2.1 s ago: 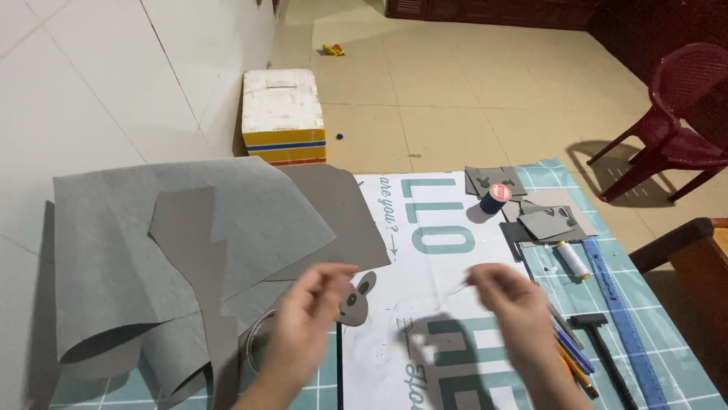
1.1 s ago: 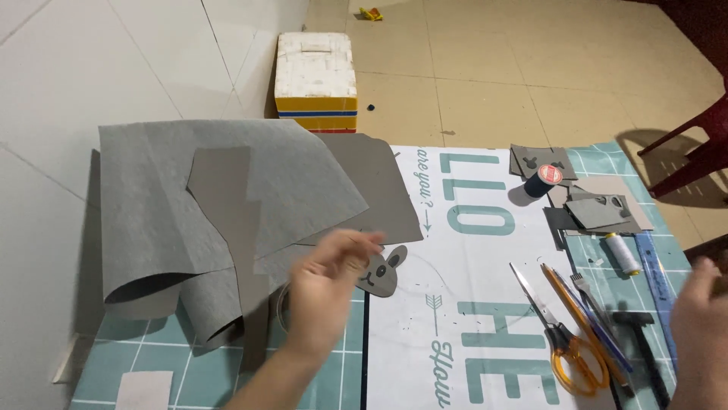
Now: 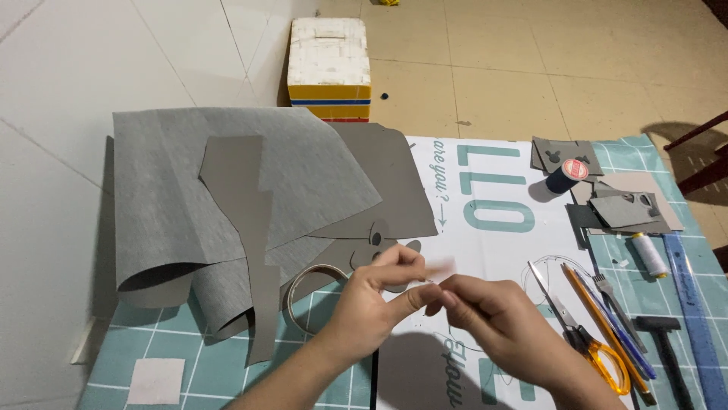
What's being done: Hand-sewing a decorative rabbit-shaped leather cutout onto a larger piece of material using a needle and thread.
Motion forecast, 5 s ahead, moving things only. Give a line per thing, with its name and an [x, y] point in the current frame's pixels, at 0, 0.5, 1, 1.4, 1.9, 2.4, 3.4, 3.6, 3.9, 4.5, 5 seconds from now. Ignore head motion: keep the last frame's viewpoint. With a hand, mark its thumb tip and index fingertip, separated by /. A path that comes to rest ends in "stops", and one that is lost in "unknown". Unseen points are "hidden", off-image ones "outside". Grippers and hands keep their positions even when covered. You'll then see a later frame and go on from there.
gray rabbit-shaped leather cutout: [380, 253] [391, 273] [400, 280] [423, 264] [417, 266] [418, 281] [417, 284] [416, 271] [416, 285] [423, 305] [422, 303]
sewing needle with thread: [439, 292] [472, 226] [481, 233] hidden hidden hidden hidden [444, 258] [446, 273] [434, 275] [433, 277]
left hand: [438, 286]/[438, 302] [390, 286]/[361, 237] [399, 284]/[386, 261] [424, 267]/[410, 248] [405, 242]/[388, 274] [420, 280]/[411, 277] [412, 264]/[405, 251] [410, 257]/[410, 253] [410, 263]/[413, 258] [426, 278]/[429, 278] [425, 276]/[428, 278]
right hand: [444, 297]/[437, 320] [491, 237]/[474, 230] [496, 249]/[483, 262] [453, 260]/[478, 264] [450, 265]/[488, 266] [446, 281]/[487, 270] [496, 249]/[495, 274] [472, 258]/[449, 260] [462, 264]/[454, 259] [445, 278]/[438, 276] [444, 281]/[437, 280]

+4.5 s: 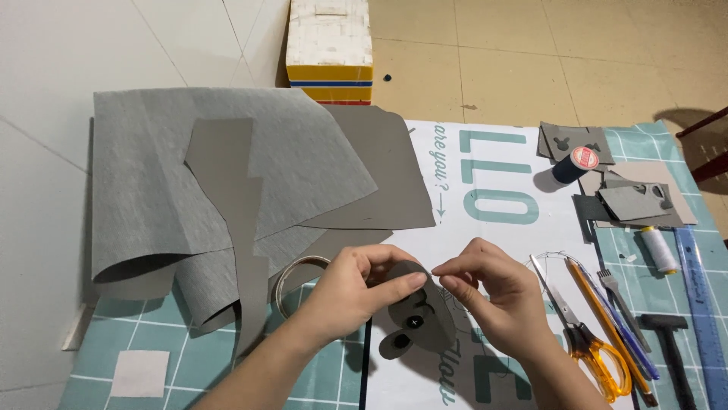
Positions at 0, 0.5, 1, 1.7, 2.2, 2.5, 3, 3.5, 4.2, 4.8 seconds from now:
gray rabbit-shaped leather cutout: [416, 312] [416, 311] [413, 316] [413, 325] [411, 320] [412, 313] [422, 310] [434, 323] [423, 315] [414, 315]
sewing needle with thread: [431, 274] [430, 277] [428, 280] [430, 283] [429, 278] [433, 280] [439, 284] [446, 288] [428, 271] [416, 273]
left hand: [422, 279]/[426, 278] [421, 277]/[425, 278] [420, 280]/[424, 279] [425, 284]/[415, 296] [424, 280]/[423, 285] [418, 271]/[421, 276] [419, 271]/[416, 282] [433, 282]/[426, 297] [421, 287]/[420, 288] [414, 286]/[410, 287]
right hand: [443, 278]/[436, 276] [442, 281]/[435, 280] [438, 285]/[430, 283] [439, 284]/[435, 288] [438, 282]/[431, 283] [436, 286]/[427, 263] [455, 269]/[449, 261] [457, 277]/[458, 289] [431, 255]/[430, 259] [418, 270]/[415, 271]

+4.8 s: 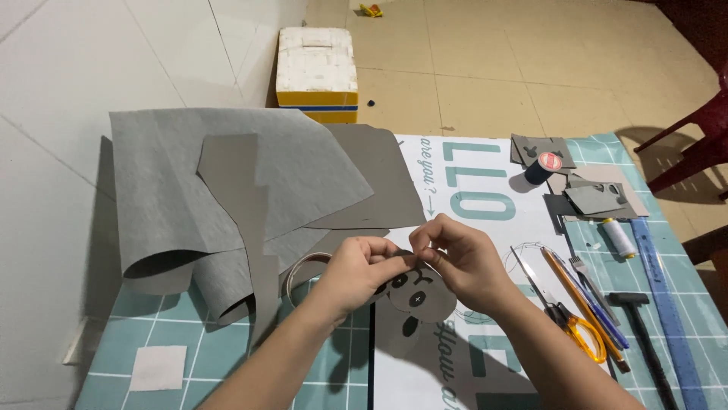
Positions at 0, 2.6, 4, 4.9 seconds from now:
gray rabbit-shaped leather cutout: [414, 292] [423, 266] [433, 296] [419, 284]
sewing needle with thread: [414, 255] hidden [439, 276] [432, 255]
left hand: [412, 266]/[409, 269] [413, 255]/[421, 249] [426, 282]/[426, 279] [412, 248]/[407, 270]

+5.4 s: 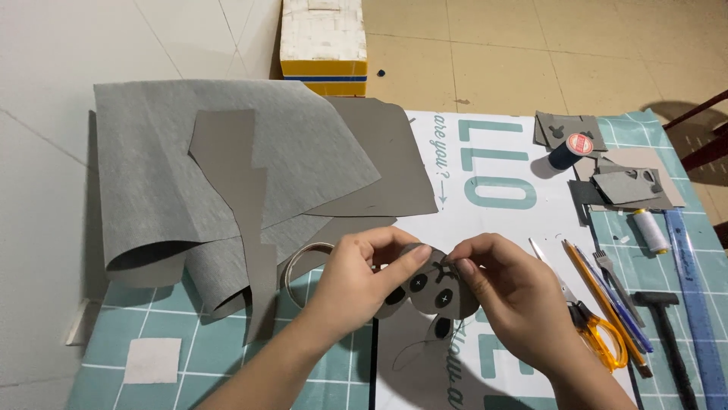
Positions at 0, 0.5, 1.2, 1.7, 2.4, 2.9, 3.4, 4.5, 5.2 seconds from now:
gray rabbit-shaped leather cutout: [433, 288] [442, 285] [454, 312] [456, 326] [458, 339] [445, 283] [443, 287] [464, 308] [463, 323]
sewing needle with thread: [447, 262] [453, 270] [470, 287] [464, 303] [460, 299] [455, 287] [451, 278] [467, 290] [462, 289]
left hand: [426, 250]/[429, 261] [435, 262]/[438, 262] [447, 300]/[445, 298] [446, 311]/[448, 306] [448, 296]/[451, 302] [435, 260]/[426, 281] [429, 257]/[432, 255] [445, 293]/[453, 288] [446, 292]/[453, 296]
right hand: [462, 264]/[453, 268] [480, 268]/[467, 272] [491, 269]/[483, 276] [494, 270]/[481, 291] [478, 288]/[470, 293] [491, 271]/[483, 273] [467, 274]/[461, 276] [488, 260]/[480, 277] [483, 265]/[473, 281]

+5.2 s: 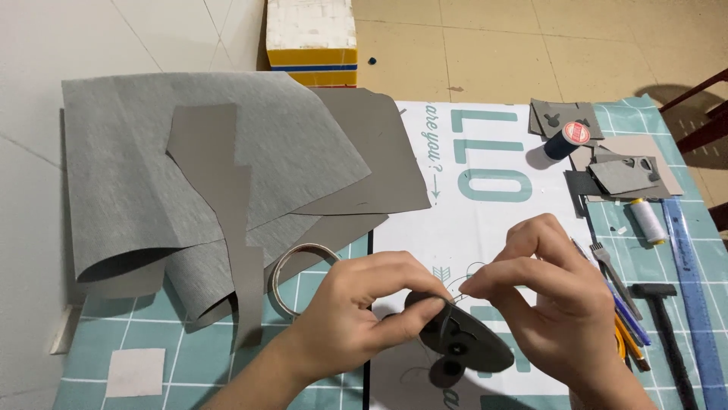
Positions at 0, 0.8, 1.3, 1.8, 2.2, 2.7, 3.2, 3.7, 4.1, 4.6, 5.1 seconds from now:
gray rabbit-shaped leather cutout: [457, 336] [442, 355] [437, 341] [454, 331] [448, 320] [442, 317] [414, 330] [401, 240] [411, 241] [387, 231] [423, 304]
sewing needle with thread: [456, 296] [444, 300] [437, 283] hidden hidden hidden [471, 258] [469, 261] [468, 264] [466, 267] [467, 251]
left hand: [440, 303]/[447, 306] [439, 303]/[442, 311] [430, 289]/[434, 298] [433, 288]/[435, 295] [431, 275]/[430, 285] [425, 269]/[427, 278] [392, 266]/[393, 283] [356, 217]/[355, 238] [369, 223]/[368, 237] [348, 214]/[349, 235] [410, 268]/[395, 282]
right hand: [478, 269]/[468, 288] [455, 297]/[450, 299] [454, 299]/[442, 292] [455, 309]/[452, 297] [444, 287]/[437, 275] [441, 303]/[435, 273] [506, 223]/[479, 238] [416, 317]/[423, 279] [422, 309]/[417, 246] [483, 291]/[480, 293] [533, 255]/[501, 191]

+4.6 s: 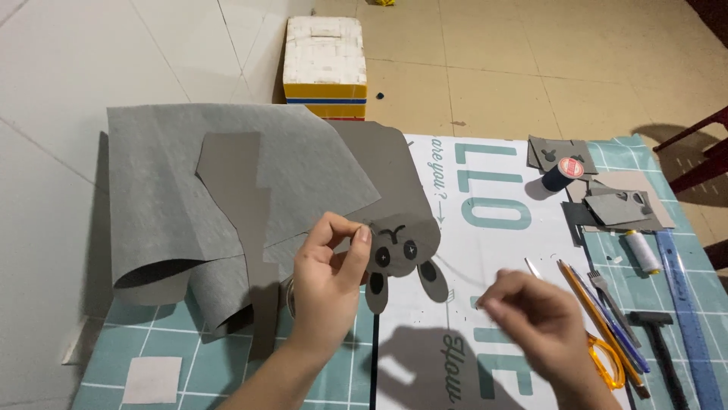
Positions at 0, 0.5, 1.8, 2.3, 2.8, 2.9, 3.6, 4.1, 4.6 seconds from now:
gray rabbit-shaped leather cutout: [399, 247] [430, 318] [434, 325] [431, 327] [424, 320] [425, 322] [427, 327] [427, 331] [436, 321]
sewing needle with thread: [470, 285] [470, 270] hidden hidden hidden hidden hidden hidden hidden
left hand: [365, 231]/[364, 251] [418, 285]/[404, 297] [420, 292]/[411, 304] [421, 292]/[408, 301] [411, 285]/[400, 297] [412, 283]/[403, 297] [411, 287]/[407, 300] [416, 291]/[404, 306] [422, 278]/[422, 290]
right hand: [486, 306]/[483, 309] [531, 275]/[501, 216] [433, 291]/[441, 290] [430, 279]/[436, 286] [425, 274]/[426, 278] [424, 277]/[426, 277] [438, 277]/[427, 282] [449, 279]/[432, 293] [437, 279]/[433, 277]

